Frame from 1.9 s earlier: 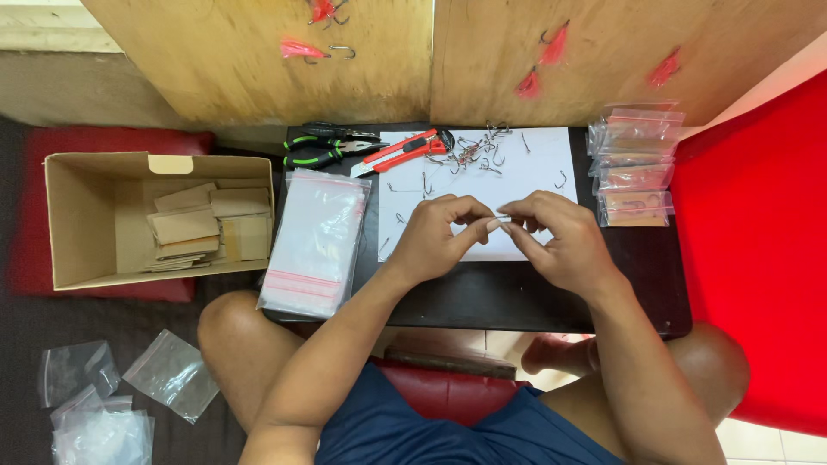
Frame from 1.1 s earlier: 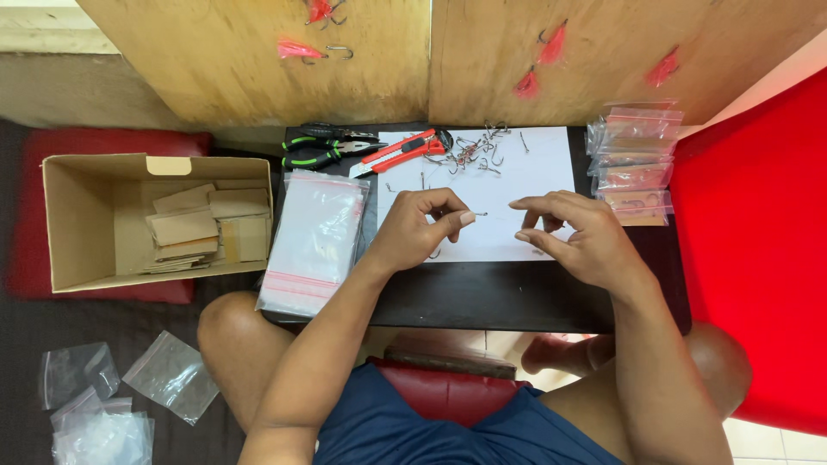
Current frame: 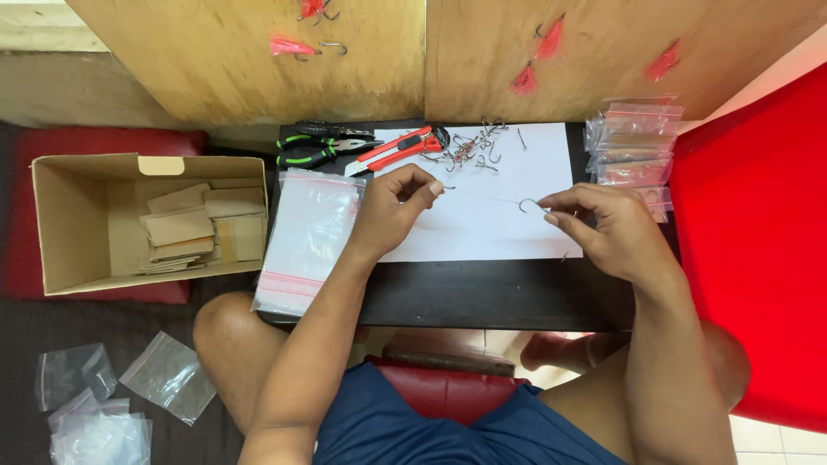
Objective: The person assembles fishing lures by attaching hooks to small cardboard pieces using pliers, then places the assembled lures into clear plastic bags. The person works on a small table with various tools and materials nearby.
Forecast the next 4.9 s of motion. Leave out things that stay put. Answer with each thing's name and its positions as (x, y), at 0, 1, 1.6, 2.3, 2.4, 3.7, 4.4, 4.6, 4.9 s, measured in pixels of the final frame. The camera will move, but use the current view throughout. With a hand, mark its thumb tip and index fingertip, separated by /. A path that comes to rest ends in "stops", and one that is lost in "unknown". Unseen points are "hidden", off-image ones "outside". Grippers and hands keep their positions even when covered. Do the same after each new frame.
fishing line rig with several hooks: (472, 194) (494, 204) (491, 205) (487, 208) (486, 207) (477, 195) (470, 257) (467, 257) (436, 272)
left hand: (441, 185)/(439, 191) (476, 205)/(479, 212) (471, 202)/(476, 201) (466, 202)/(471, 205) (466, 203)/(470, 205) (453, 193)/(457, 198) (501, 284)/(507, 240) (485, 266)/(497, 238) (480, 263)/(482, 226)
right hand: (551, 216)/(541, 201) (531, 201)/(529, 194) (540, 212)/(536, 224) (534, 221)/(530, 219) (534, 218)/(531, 217) (589, 205)/(584, 210) (576, 197)/(571, 188) (568, 197)/(558, 184) (571, 193)/(550, 176)

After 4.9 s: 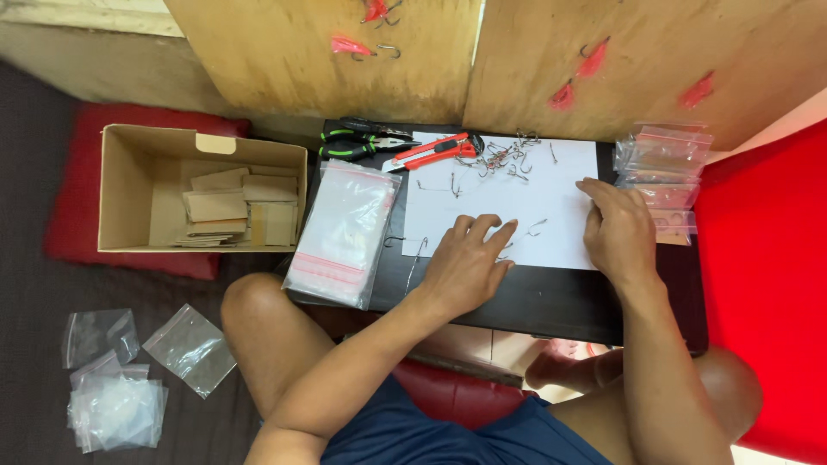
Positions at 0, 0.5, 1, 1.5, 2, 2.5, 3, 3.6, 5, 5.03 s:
small brown cardboard piece: hidden hidden hidden (254, 197) (345, 207) (349, 209) (344, 208) (346, 208) (319, 174) (318, 173)
left hand: (507, 263)/(512, 228) (292, 202)/(283, 213) (275, 190)/(274, 193) (256, 183)/(263, 180) (339, 194)/(352, 183) (331, 204)/(326, 184) (335, 227)/(313, 195) (335, 227)/(319, 196) (304, 182)/(297, 175) (305, 182)/(296, 177)
right hand: (598, 207)/(579, 189) (538, 206)/(514, 196) (485, 226)/(466, 217) (496, 224)/(478, 215) (458, 224)/(442, 214) (459, 226)/(446, 215) (376, 224)/(376, 194) (375, 227)/(377, 200) (377, 173)/(372, 148) (374, 165)/(369, 140)

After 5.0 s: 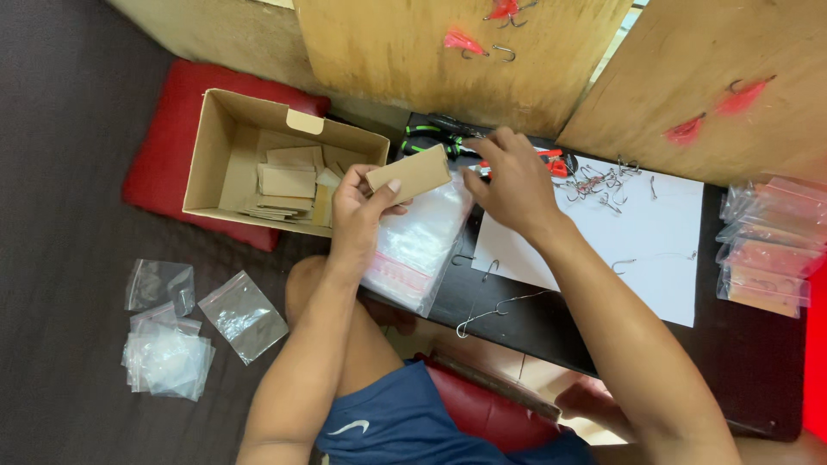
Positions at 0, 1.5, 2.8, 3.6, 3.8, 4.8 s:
small brown cardboard piece: (410, 174) (547, 301) (586, 224) (586, 225) (591, 225) (580, 229)
black-handled pliers: (460, 128) (597, 209) (647, 244) (617, 251) (616, 251) (611, 251)
left hand: (396, 183)/(387, 175) (604, 235)/(587, 253) (580, 217)/(567, 207) (598, 241)/(584, 234) (608, 239)/(594, 236) (596, 242)/(583, 240)
right hand: (464, 174)/(464, 147) (600, 259)/(626, 219) (617, 236)/(613, 238) (613, 247)/(598, 249) (614, 249)/(603, 253) (607, 249)/(605, 255)

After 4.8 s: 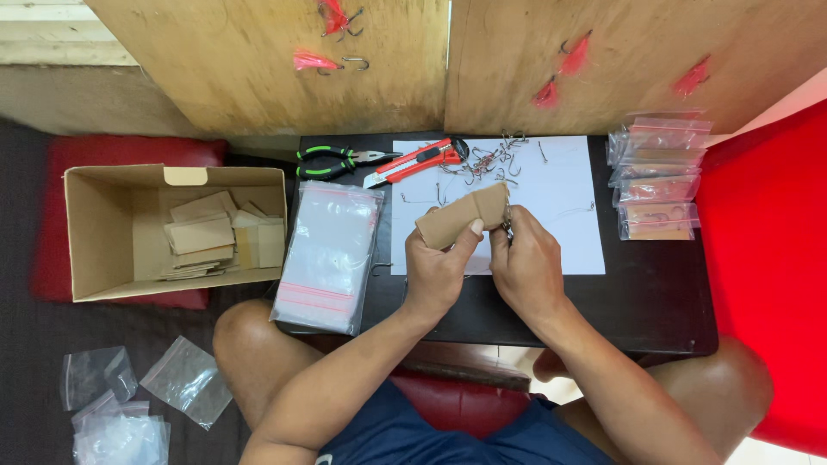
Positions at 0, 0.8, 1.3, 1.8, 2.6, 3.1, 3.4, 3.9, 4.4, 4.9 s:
small brown cardboard piece: (463, 216) (450, 216) (432, 235) (431, 237) (435, 236) (436, 242) (435, 237) (441, 232) (441, 243) (441, 245)
black-handled pliers: (508, 225) (500, 229) (476, 257) (477, 262) (477, 259) (480, 257) stops
left hand: (479, 224)/(469, 225) (461, 220)/(459, 213) (451, 249)/(454, 244) (453, 243)/(455, 245) (454, 245)/(459, 248) (454, 245)/(461, 249) (455, 239)/(462, 242) (453, 239)/(459, 246) (467, 246)/(470, 253) (460, 234)/(466, 246)
right hand: (500, 226)/(500, 231) (485, 245)/(488, 221) (482, 288)/(472, 262) (478, 295)/(465, 266) (480, 286)/(467, 258) (479, 286)/(468, 256) (479, 281)/(472, 260) (485, 287)/(471, 256) (481, 280)/(470, 253) (478, 287)/(456, 253)

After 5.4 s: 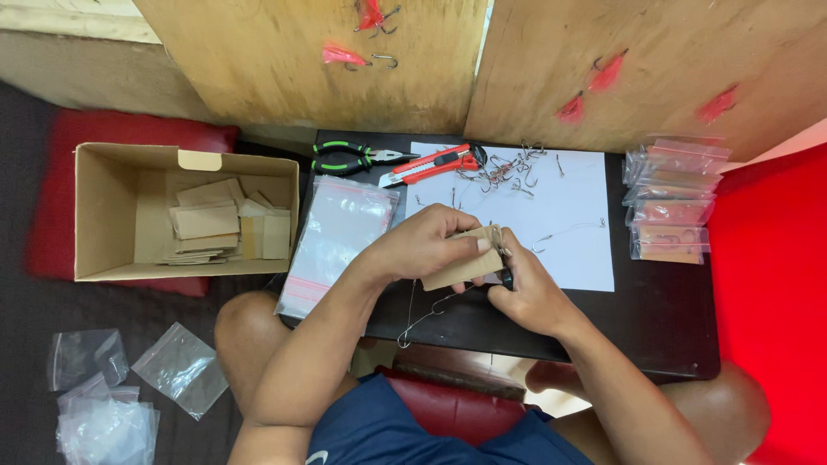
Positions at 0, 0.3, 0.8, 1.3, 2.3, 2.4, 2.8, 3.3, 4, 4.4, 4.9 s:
small brown cardboard piece: (463, 260) (463, 257) (465, 261) (465, 264) (465, 265) (464, 265) (466, 266) (465, 267) (468, 267) (474, 266) (413, 216)
black-handled pliers: (504, 265) (504, 262) (505, 267) (503, 267) (505, 267) (505, 266) (506, 266) (504, 266) (508, 267) (524, 246) (507, 216)
left hand: (483, 250)/(493, 260) (482, 248)/(494, 257) (481, 245)/(489, 261) (483, 247)/(490, 264) (481, 251)/(488, 266) (479, 249)/(488, 266) (483, 251)/(492, 264) (482, 253)/(495, 266) (486, 243)/(494, 256) (489, 240)/(499, 252) (425, 175)/(428, 184)
right hand: (497, 292)/(484, 264) (495, 287)/(482, 260) (494, 294)/(482, 260) (492, 292)/(481, 267) (496, 294)/(485, 258) (495, 292)/(488, 262) (494, 290)/(485, 267) (494, 283)/(486, 265) (501, 286)/(496, 261) (507, 271)/(503, 243) (519, 234)/(504, 184)

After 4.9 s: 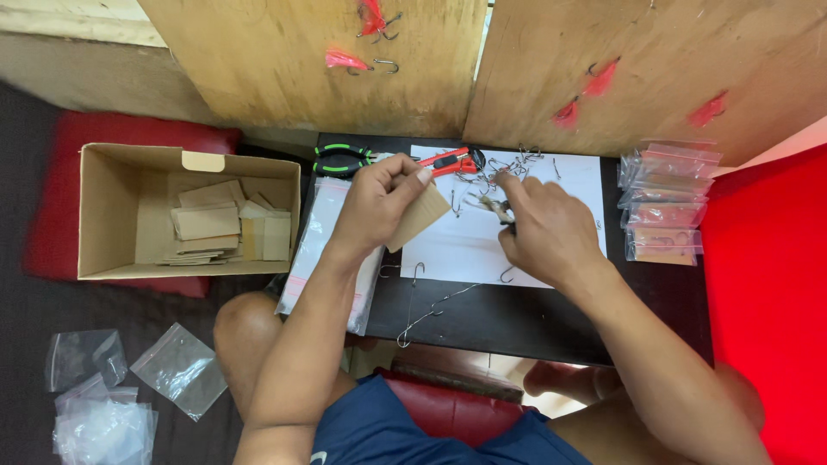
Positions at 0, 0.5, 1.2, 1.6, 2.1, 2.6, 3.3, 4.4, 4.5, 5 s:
fishing line rig with several hooks: (457, 292) (457, 292) (457, 292) (457, 292) (457, 292) (457, 292) (457, 292) (441, 284) (483, 260) (543, 262)
small brown cardboard piece: (415, 213) (422, 226) (287, 186) (252, 179) (300, 177) (372, 185) (479, 232) (423, 174) (442, 182) (518, 242)
black-handled pliers: (507, 213) (530, 191) (543, 192) (488, 175) (395, 134) (383, 139) (391, 139) stops
left hand: (426, 173)/(429, 182) (440, 189)/(431, 218) (261, 156)/(280, 161) (197, 151)/(226, 164) (262, 152)/(285, 152) (370, 164)/(363, 156) (478, 221)/(478, 209) (415, 172)/(413, 162) (433, 179)/(432, 167) (512, 236)/(515, 225)
right hand: (518, 232)/(503, 183) (536, 191)/(539, 172) (541, 201)/(553, 178) (487, 193)/(499, 164) (406, 153)/(405, 126) (397, 151)/(390, 140) (496, 234)/(492, 229) (438, 269)/(437, 256) (491, 231)/(492, 229) (549, 217)/(546, 210)

